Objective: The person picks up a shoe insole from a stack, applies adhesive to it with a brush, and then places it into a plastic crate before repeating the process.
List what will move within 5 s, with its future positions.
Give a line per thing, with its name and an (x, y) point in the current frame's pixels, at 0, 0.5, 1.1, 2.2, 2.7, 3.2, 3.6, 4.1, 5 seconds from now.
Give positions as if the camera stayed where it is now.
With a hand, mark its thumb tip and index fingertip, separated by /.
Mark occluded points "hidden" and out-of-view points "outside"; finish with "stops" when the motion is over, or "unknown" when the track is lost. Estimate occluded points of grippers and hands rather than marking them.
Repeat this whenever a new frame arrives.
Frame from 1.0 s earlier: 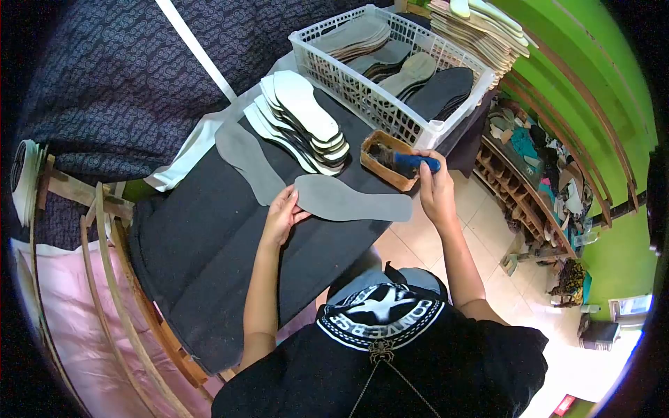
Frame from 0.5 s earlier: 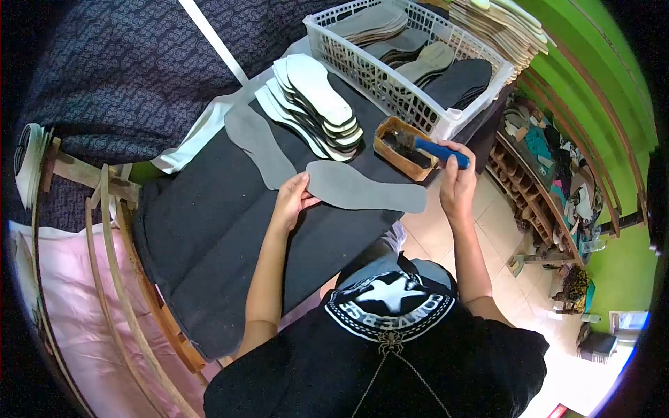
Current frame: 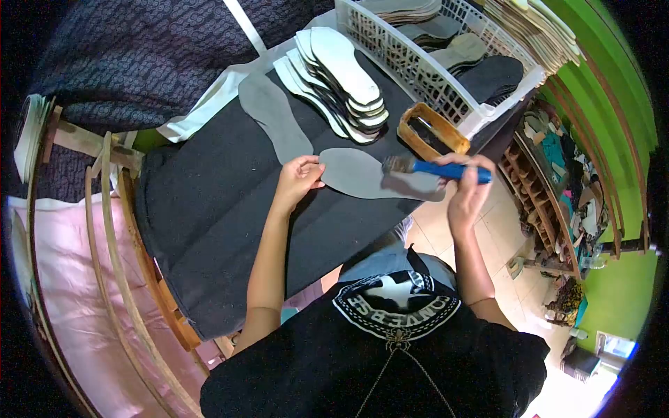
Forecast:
gray shoe insole: (379, 178) (390, 184) (372, 178) (370, 180) (374, 185) (370, 192) (373, 191) (376, 190) (373, 195)
blue-handled glue brush: (437, 169) (348, 178) (379, 193) (403, 184) (378, 170) (363, 164) (370, 153) (412, 179) (376, 172)
right hand: (470, 167)/(471, 161) (342, 176)/(359, 160) (375, 192)/(392, 179) (400, 179)/(418, 168) (377, 165)/(395, 154) (349, 168)/(367, 142) (353, 152)/(366, 129) (403, 167)/(415, 148) (370, 179)/(380, 164)

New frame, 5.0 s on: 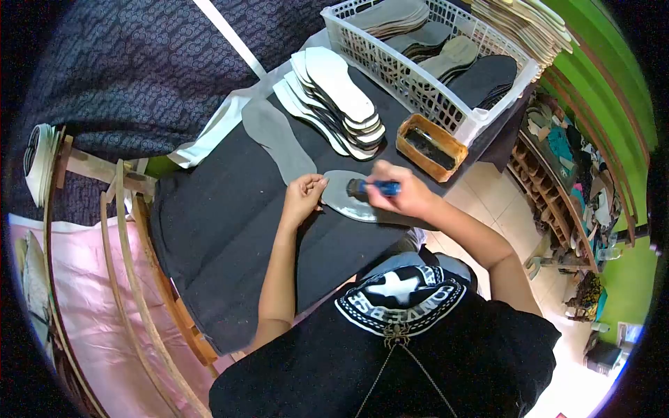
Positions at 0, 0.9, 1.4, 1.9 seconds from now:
blue-handled glue brush: (373, 188) (368, 185) (347, 184) (341, 187)
right hand: (368, 195)/(376, 180) (356, 181)/(369, 160) (336, 180)/(346, 161) (331, 182)/(340, 167)

